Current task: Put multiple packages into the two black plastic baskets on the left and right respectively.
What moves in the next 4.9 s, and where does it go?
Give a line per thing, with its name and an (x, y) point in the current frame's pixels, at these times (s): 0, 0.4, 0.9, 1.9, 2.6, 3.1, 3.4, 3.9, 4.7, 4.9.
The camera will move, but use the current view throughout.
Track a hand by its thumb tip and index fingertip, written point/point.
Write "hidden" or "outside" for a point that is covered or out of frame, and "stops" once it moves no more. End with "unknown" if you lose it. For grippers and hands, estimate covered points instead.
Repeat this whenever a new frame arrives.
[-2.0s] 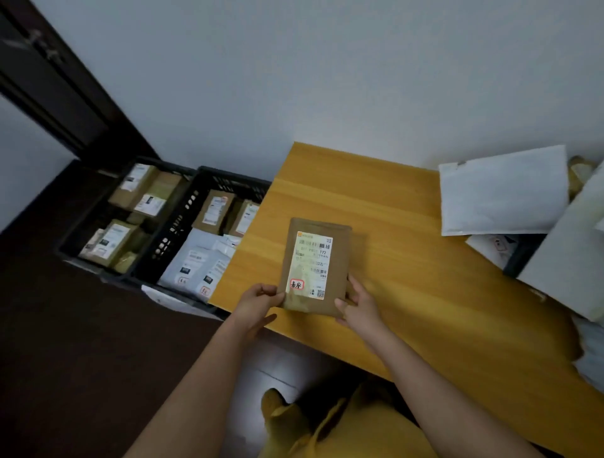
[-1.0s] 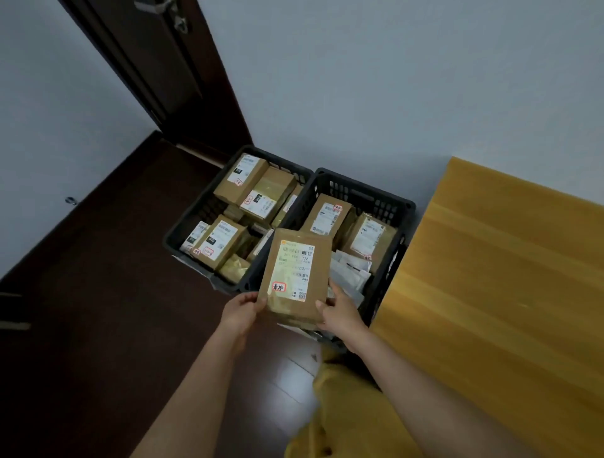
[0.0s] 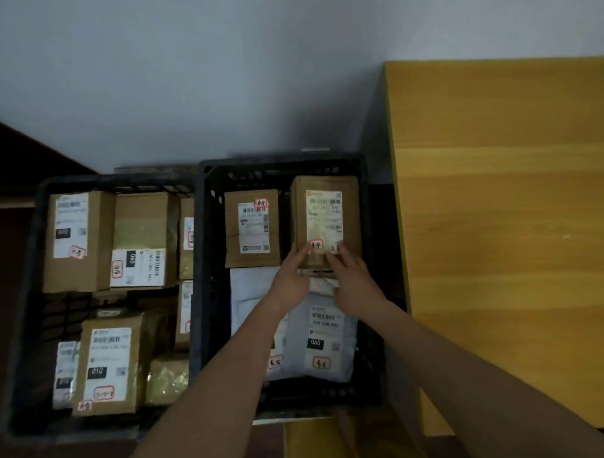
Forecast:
left hand: (302, 279)/(306, 242) (304, 273)/(302, 231) (426, 303)/(425, 212) outside outside outside outside outside outside outside
right hand: (334, 290)/(328, 246) (339, 290)/(325, 238) (443, 319)/(480, 239) outside outside outside outside outside outside outside

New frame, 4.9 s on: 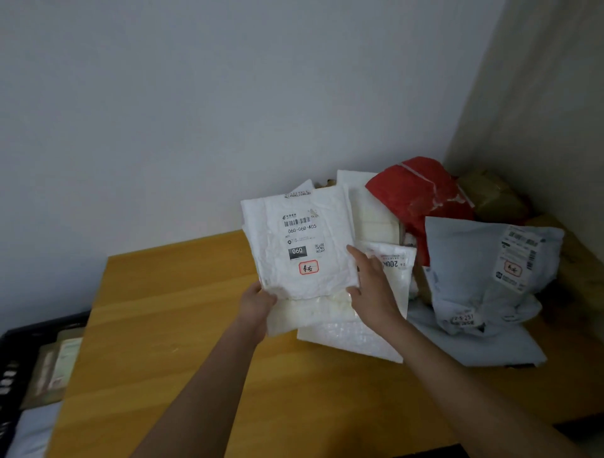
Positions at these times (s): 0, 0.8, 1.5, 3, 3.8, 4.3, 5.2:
white padded mailer with yellowish taped end: (304, 259) outside outside outside outside outside outside
square white bubble mailer with slanted label: (359, 316) (359, 316) (359, 316) (359, 316) (359, 316) (359, 316) (356, 335)
left hand: (274, 304)/(281, 286) outside outside outside/(28, 426) outside (9, 421)/outside (221, 367)/(226, 321)
right hand: (351, 287)/(349, 246) (84, 431)/(52, 391) (19, 430)/outside outside/(54, 427) outside/(7, 416) (30, 422)/(47, 375) (295, 364)/(310, 339)

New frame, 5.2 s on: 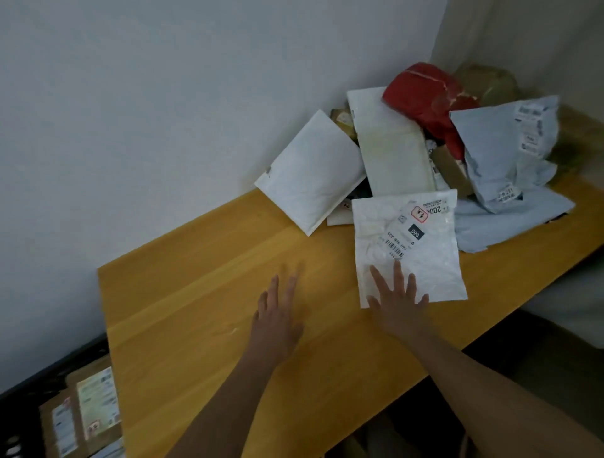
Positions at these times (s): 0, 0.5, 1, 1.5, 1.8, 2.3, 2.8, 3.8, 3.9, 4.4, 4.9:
square white bubble mailer with slanted label: (408, 248) (392, 270) (316, 302) (289, 314) (285, 320) (265, 356) (144, 425) outside outside outside outside
left hand: (303, 320)/(291, 272) (297, 337)/(294, 305) (301, 360)/(301, 332) (269, 344)/(251, 326) (258, 342)/(234, 331) (221, 363)/(227, 368) (112, 446)/(127, 434) outside outside outside outside
right hand: (369, 291)/(374, 263) (353, 323)/(348, 294) (346, 310)/(330, 284) (319, 333)/(306, 317) (339, 323)/(342, 291) (325, 338)/(322, 320) (243, 370)/(232, 368) outside outside outside outside

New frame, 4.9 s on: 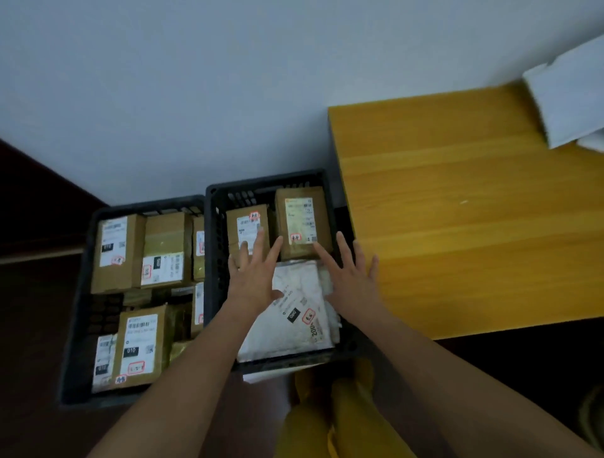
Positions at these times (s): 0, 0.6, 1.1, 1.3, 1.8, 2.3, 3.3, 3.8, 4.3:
left hand: (283, 292)/(278, 234) (494, 236)/(502, 180) outside outside outside outside outside outside outside
right hand: (323, 291)/(321, 238) (559, 260)/outside outside outside outside outside outside outside outside

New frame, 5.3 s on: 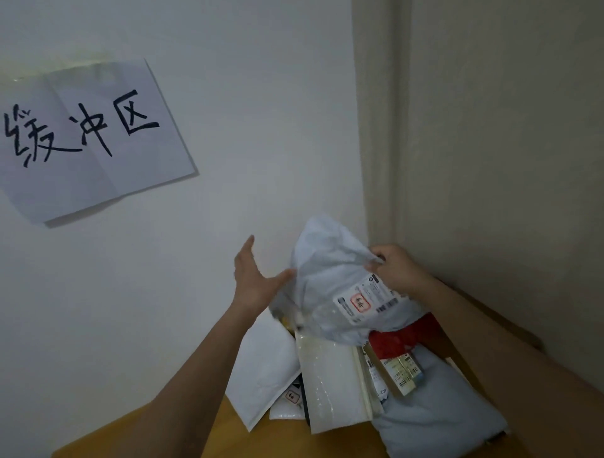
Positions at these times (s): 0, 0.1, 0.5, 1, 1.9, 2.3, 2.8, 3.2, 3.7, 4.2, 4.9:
crumpled gray poly mailer: (340, 281) (339, 301) (325, 296) (314, 299) outside outside outside outside outside outside outside
left hand: (295, 267)/(253, 237) (311, 279)/(290, 253) (290, 276)/(290, 278) (277, 296)/(276, 300) outside outside unknown
right hand: (366, 263)/(362, 267) (359, 268)/(357, 270) (359, 263)/(388, 225) (359, 285)/(354, 276) (152, 446)/(141, 434) outside outside outside outside outside outside

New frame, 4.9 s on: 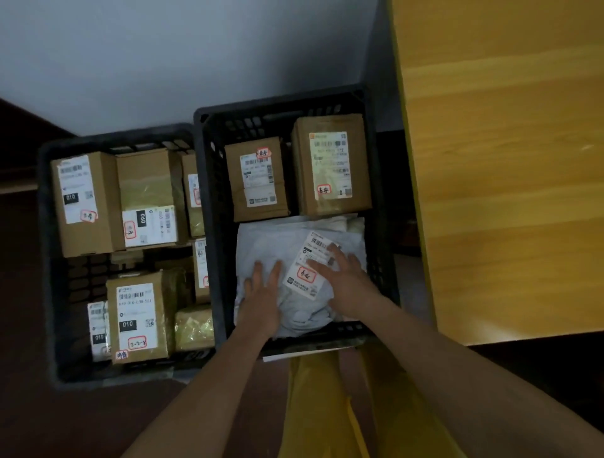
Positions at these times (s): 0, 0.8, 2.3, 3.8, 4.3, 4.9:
crumpled gray poly mailer: (297, 279) (292, 244) stops
left hand: (277, 307)/(278, 258) outside outside outside outside outside
right hand: (332, 300)/(309, 258) outside outside outside outside outside

